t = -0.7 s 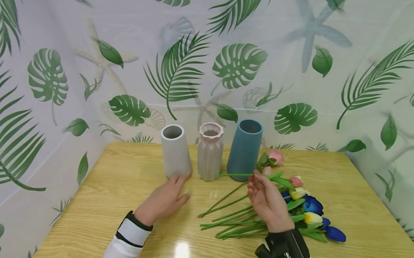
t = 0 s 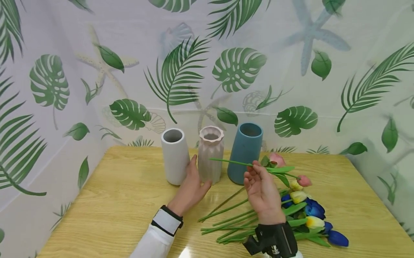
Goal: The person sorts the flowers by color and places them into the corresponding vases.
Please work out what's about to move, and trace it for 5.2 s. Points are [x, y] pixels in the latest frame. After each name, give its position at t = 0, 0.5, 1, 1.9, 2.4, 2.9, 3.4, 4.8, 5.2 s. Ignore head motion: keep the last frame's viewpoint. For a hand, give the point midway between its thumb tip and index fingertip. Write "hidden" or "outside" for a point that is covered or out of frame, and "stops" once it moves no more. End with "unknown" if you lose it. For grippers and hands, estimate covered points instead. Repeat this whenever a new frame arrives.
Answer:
coral pink tulip: [270, 170] [287, 166] [289, 174] [260, 145] [228, 117] [219, 132] stops
right hand: [257, 160] [265, 159] [259, 162] [229, 138] [219, 132] [222, 154] [221, 163] stops

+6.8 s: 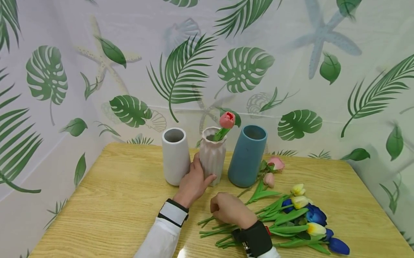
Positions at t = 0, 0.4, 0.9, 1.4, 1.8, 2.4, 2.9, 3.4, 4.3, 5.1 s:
pink rose: [248, 188] [248, 188] [250, 186] [251, 185] [251, 183] [250, 174] [250, 172] [247, 172] [269, 176] [294, 207]
right hand: [219, 207] [223, 203] [223, 200] [222, 193] [222, 187] [227, 164] [234, 165] [232, 167] [240, 163] [251, 169]

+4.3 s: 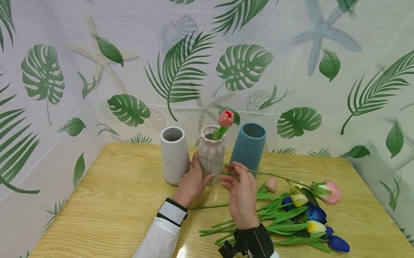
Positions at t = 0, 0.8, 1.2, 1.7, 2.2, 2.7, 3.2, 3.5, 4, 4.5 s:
pink rose: [268, 174] [293, 205] [271, 217] [267, 136] [198, 116] stops
right hand: [239, 161] [250, 167] [241, 165] [229, 135] [223, 129] [221, 158] [226, 164] [221, 182] [222, 195] [222, 195]

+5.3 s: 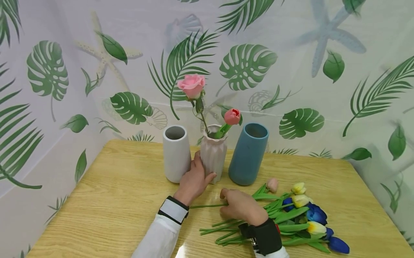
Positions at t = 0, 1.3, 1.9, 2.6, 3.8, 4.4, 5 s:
yellow tulip: [268, 205] [268, 205] [268, 205] [272, 206] [253, 182] [256, 185] [253, 180]
right hand: [225, 199] [230, 203] [239, 210] [242, 206] [232, 172] [249, 173] [248, 170]

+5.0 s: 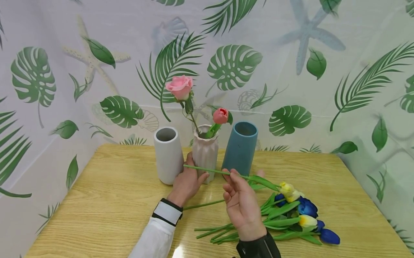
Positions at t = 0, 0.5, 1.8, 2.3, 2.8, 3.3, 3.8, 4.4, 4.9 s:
yellow tulip: [243, 176] [239, 174] [242, 176] [224, 192] [204, 119] [157, 134] stops
pale pink tulip: [222, 201] [222, 201] [222, 201] [222, 201] [222, 201] [222, 201] [222, 201] [222, 201] [234, 188]
left hand: [207, 159] [206, 160] [171, 155] [175, 155] stops
right hand: [238, 167] [242, 168] [228, 162] [204, 162] [189, 124] [183, 140] [184, 173] [216, 195] [220, 201]

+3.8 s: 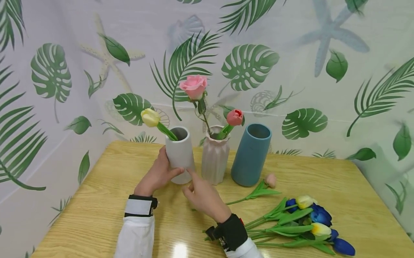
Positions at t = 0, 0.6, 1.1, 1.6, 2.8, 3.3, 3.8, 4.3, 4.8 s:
pale pink tulip: [244, 199] [244, 199] [251, 199] [246, 194] [242, 186] [229, 181] [228, 180] [228, 181] [239, 177]
right hand: [194, 173] [225, 197] [229, 203] [223, 187] [236, 174] [229, 174] [228, 173] [230, 171] [239, 169]

